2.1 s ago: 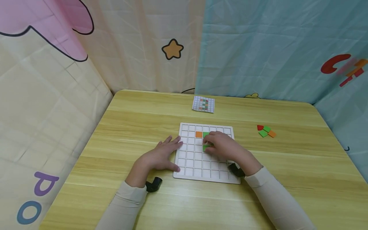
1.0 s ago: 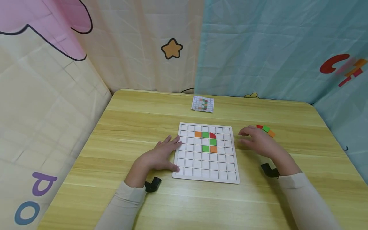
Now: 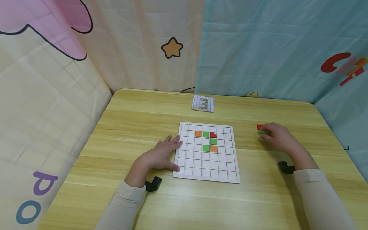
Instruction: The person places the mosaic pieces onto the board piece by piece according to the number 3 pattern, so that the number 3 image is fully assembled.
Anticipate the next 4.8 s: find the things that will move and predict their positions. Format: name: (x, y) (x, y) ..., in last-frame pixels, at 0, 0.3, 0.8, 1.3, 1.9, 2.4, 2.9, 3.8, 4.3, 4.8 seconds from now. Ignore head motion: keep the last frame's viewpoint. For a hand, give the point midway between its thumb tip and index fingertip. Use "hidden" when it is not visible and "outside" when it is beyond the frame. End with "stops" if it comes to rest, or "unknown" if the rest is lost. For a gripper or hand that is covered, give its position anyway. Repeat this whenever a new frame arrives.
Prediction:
green square tile: (262, 133) (262, 133) (262, 133) (262, 133) (261, 133) (262, 133) (260, 132) (247, 134) (241, 135) (232, 140)
right hand: (260, 134) (262, 134) (262, 134) (261, 134) (261, 134) (261, 133) (259, 132) (247, 134) (240, 137) (230, 142)

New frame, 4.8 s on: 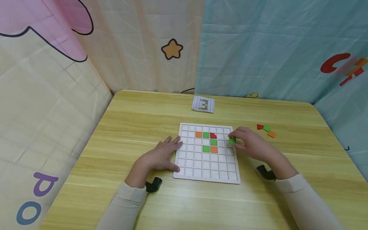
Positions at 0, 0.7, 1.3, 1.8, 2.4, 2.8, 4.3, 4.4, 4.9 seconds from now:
green square tile: (232, 141) (221, 148) (217, 153) (214, 155) stops
right hand: (230, 143) (219, 151) (214, 156) (212, 158) (212, 159) (211, 159) (232, 144) (234, 143) (245, 139)

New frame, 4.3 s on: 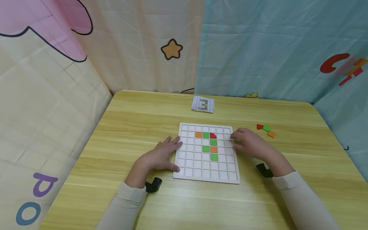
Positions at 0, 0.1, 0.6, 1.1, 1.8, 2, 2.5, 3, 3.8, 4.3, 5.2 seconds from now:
red quarter-circle tile: (259, 127) (259, 127) (259, 127) (259, 127) (259, 127) (259, 127) (259, 126) (259, 126) (257, 125) (249, 125) (238, 130)
right hand: (231, 144) (233, 143) (244, 139) (252, 133) (259, 127) (258, 128) (257, 128) (257, 128) (254, 128) (247, 128) (235, 134)

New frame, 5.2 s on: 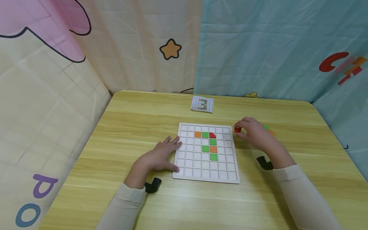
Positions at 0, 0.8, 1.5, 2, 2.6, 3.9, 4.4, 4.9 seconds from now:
red quarter-circle tile: (237, 130) (229, 137) (225, 142) (221, 146) (218, 152) (214, 164) stops
right hand: (235, 134) (225, 142) (221, 147) (217, 151) (213, 158) (210, 168) stops

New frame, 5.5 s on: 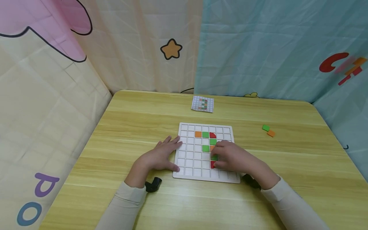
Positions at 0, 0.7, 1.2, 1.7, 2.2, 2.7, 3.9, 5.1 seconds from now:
right hand: (212, 163) (234, 146) (247, 140) (253, 136) (261, 131) (264, 127) stops

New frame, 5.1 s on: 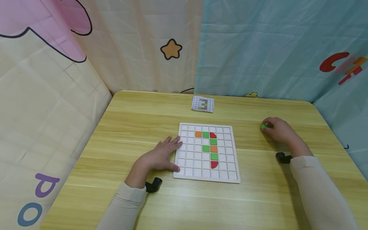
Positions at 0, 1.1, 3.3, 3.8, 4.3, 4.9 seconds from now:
green square tile: (263, 126) (258, 128) (241, 133) (237, 136) (229, 141) (218, 149)
right hand: (262, 127) (257, 128) (240, 136) (234, 138) (226, 144) (215, 153)

